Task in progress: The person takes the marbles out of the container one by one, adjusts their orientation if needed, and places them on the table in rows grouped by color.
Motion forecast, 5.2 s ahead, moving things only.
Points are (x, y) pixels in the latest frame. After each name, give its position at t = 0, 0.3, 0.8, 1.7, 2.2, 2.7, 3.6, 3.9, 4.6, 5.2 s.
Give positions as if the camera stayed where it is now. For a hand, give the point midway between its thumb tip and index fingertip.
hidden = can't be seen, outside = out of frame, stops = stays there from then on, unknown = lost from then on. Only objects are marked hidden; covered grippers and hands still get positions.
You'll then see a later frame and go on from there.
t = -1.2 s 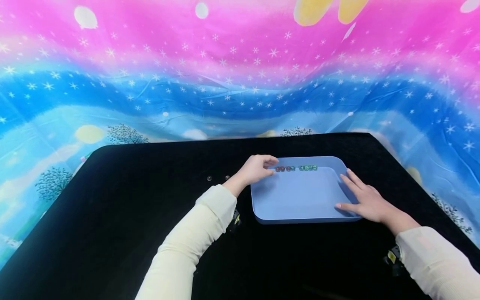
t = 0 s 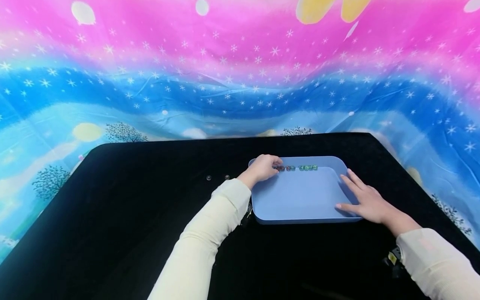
reddish-brown glass marble: (278, 168) (278, 169) (278, 169) (277, 169) (277, 169) (276, 169) (264, 180) (253, 182) (235, 187) (210, 181)
left hand: (283, 167) (284, 168) (282, 169) (281, 172) (282, 171) (280, 170) (267, 181) (257, 184) (237, 188) (212, 182)

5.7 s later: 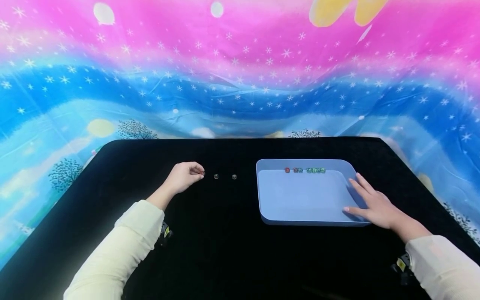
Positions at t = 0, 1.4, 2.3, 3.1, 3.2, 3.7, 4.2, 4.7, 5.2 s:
left hand: (206, 175) (197, 176) (204, 172) (234, 176) (238, 176) (257, 177) (272, 177) (278, 176) (288, 172)

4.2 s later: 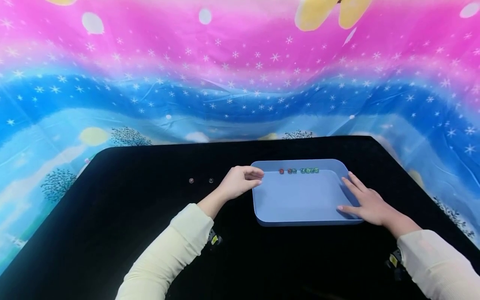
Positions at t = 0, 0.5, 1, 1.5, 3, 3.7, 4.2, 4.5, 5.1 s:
left hand: (265, 178) (272, 177) (281, 173) (284, 170) (286, 174) (288, 176) (287, 178) stops

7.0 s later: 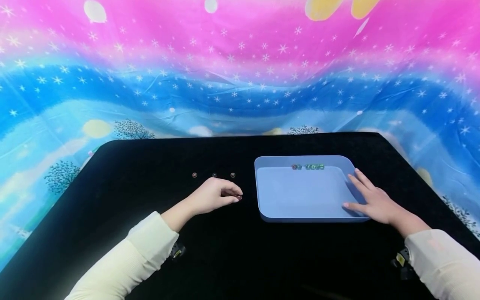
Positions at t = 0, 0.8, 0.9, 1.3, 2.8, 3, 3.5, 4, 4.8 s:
red glass marble: (240, 197) (215, 192) (210, 192) (200, 185) (175, 175) stops
left hand: (242, 198) (216, 193) (213, 191) (203, 187) (176, 174) (177, 174) (177, 175) (177, 176) (182, 166)

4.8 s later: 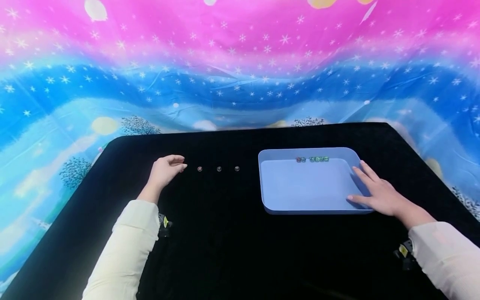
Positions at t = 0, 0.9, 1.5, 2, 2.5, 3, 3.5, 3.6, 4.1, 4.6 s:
left hand: (187, 162) (238, 160) (261, 162) (274, 161) (286, 161) (297, 161) (299, 159) (299, 159) (303, 161) (306, 162)

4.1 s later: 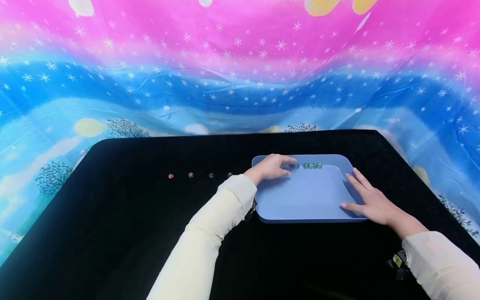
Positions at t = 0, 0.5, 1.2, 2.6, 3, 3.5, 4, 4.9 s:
red and gray glass marble: (292, 166) (292, 166) hidden (284, 167) (282, 166) (281, 167) (275, 177) (248, 188)
left hand: (297, 167) (300, 169) (300, 172) (288, 167) (288, 165) (287, 168) (279, 179) (251, 189)

